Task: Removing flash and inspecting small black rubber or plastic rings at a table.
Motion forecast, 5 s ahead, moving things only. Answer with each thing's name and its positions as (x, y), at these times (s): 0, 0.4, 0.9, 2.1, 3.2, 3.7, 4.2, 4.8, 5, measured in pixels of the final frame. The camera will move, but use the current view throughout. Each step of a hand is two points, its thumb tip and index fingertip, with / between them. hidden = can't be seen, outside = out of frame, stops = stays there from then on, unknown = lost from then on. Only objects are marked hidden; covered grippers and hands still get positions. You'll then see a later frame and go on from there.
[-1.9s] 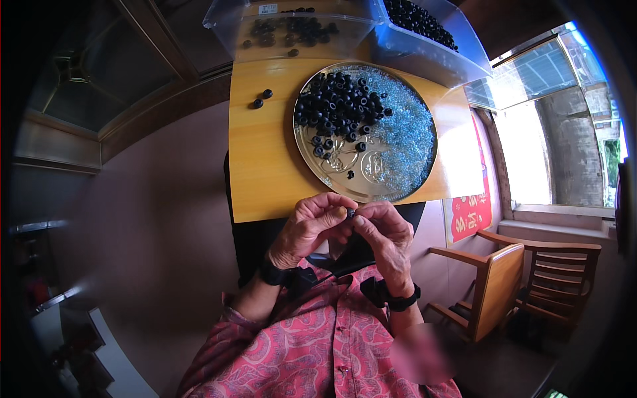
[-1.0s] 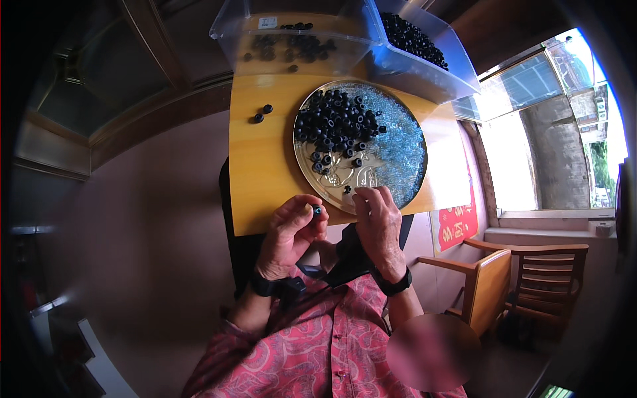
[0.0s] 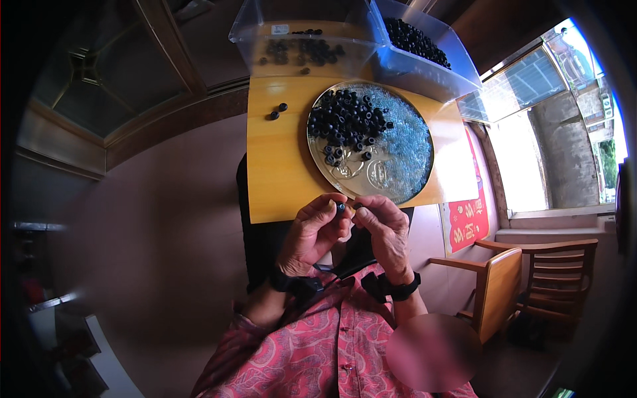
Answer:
black ring with blue insert: (340, 207) (353, 210) (353, 209) (358, 207) stops
left hand: (329, 205)/(342, 198) (340, 208)/(353, 201) (342, 206)/(353, 200) (348, 205)/(359, 198) stops
right hand: (359, 210)/(358, 200) (366, 212)/(364, 199) (364, 209)/(361, 199) (369, 211)/(369, 205) stops

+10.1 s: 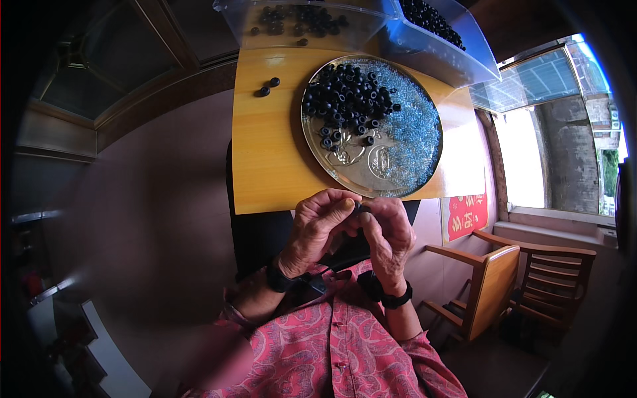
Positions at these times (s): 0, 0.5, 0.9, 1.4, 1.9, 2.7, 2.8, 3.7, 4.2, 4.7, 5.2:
left hand: (346, 202)/(355, 198) (344, 201)/(354, 197) (344, 200)/(356, 197) (345, 199)/(357, 196) (344, 201)/(356, 197) (343, 204)/(349, 199) (344, 206)/(348, 203) (343, 208)/(350, 200) (341, 208)/(347, 203) (345, 208)/(350, 203) (354, 217)/(352, 207)
right hand: (365, 217)/(370, 209) (363, 217)/(368, 203) (367, 216)/(368, 207) (367, 214)/(368, 206) (365, 214)/(368, 207) (359, 216)/(365, 209) (359, 217)/(364, 208) (356, 221)/(363, 211) (356, 220)/(363, 211) (353, 220)/(362, 208) (352, 225)/(361, 212)

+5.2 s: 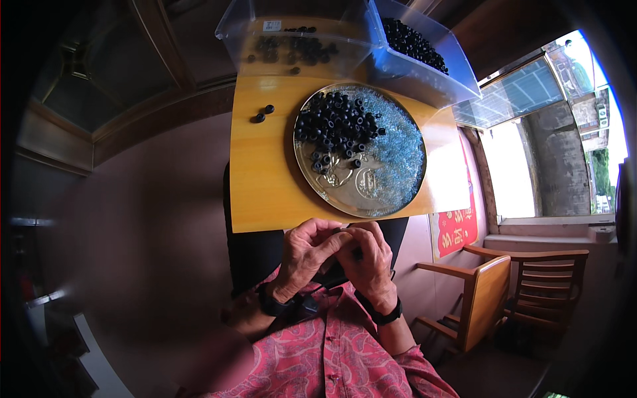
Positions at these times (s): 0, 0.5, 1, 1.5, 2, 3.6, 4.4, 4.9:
black ring with blue insert: (336, 227) (332, 226) (327, 225) (322, 226) (326, 230) hidden (344, 238) (339, 234)
left hand: (344, 234)/(341, 225) (343, 236)/(344, 227) (317, 225)/(332, 218) (309, 224)/(327, 215) (318, 229)/(332, 222) (323, 233)/(333, 228) (340, 243)/(347, 228) (339, 240)/(342, 227)
right hand: (342, 241)/(350, 228) (338, 243)/(348, 232) (336, 241)/(347, 218) (315, 240)/(333, 207) (326, 239)/(336, 223) (335, 244)/(334, 228) (349, 244)/(357, 237) (347, 242)/(354, 234)

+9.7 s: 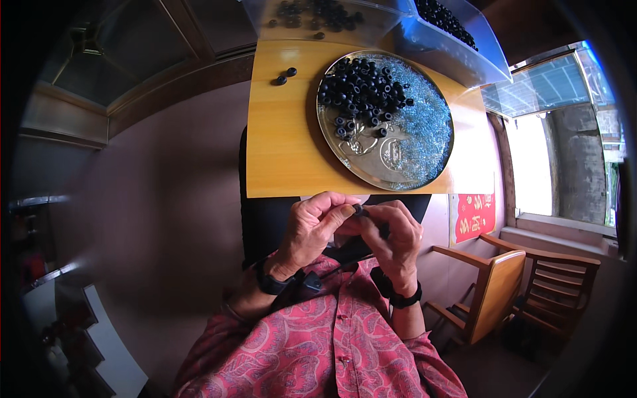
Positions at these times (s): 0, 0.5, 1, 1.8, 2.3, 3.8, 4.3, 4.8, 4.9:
left hand: (349, 208)/(356, 203) (349, 198)/(357, 193) (345, 198)/(357, 191) (341, 197)/(356, 193) (342, 197)/(356, 193) (340, 203)/(352, 195) (346, 205)/(354, 198) stops

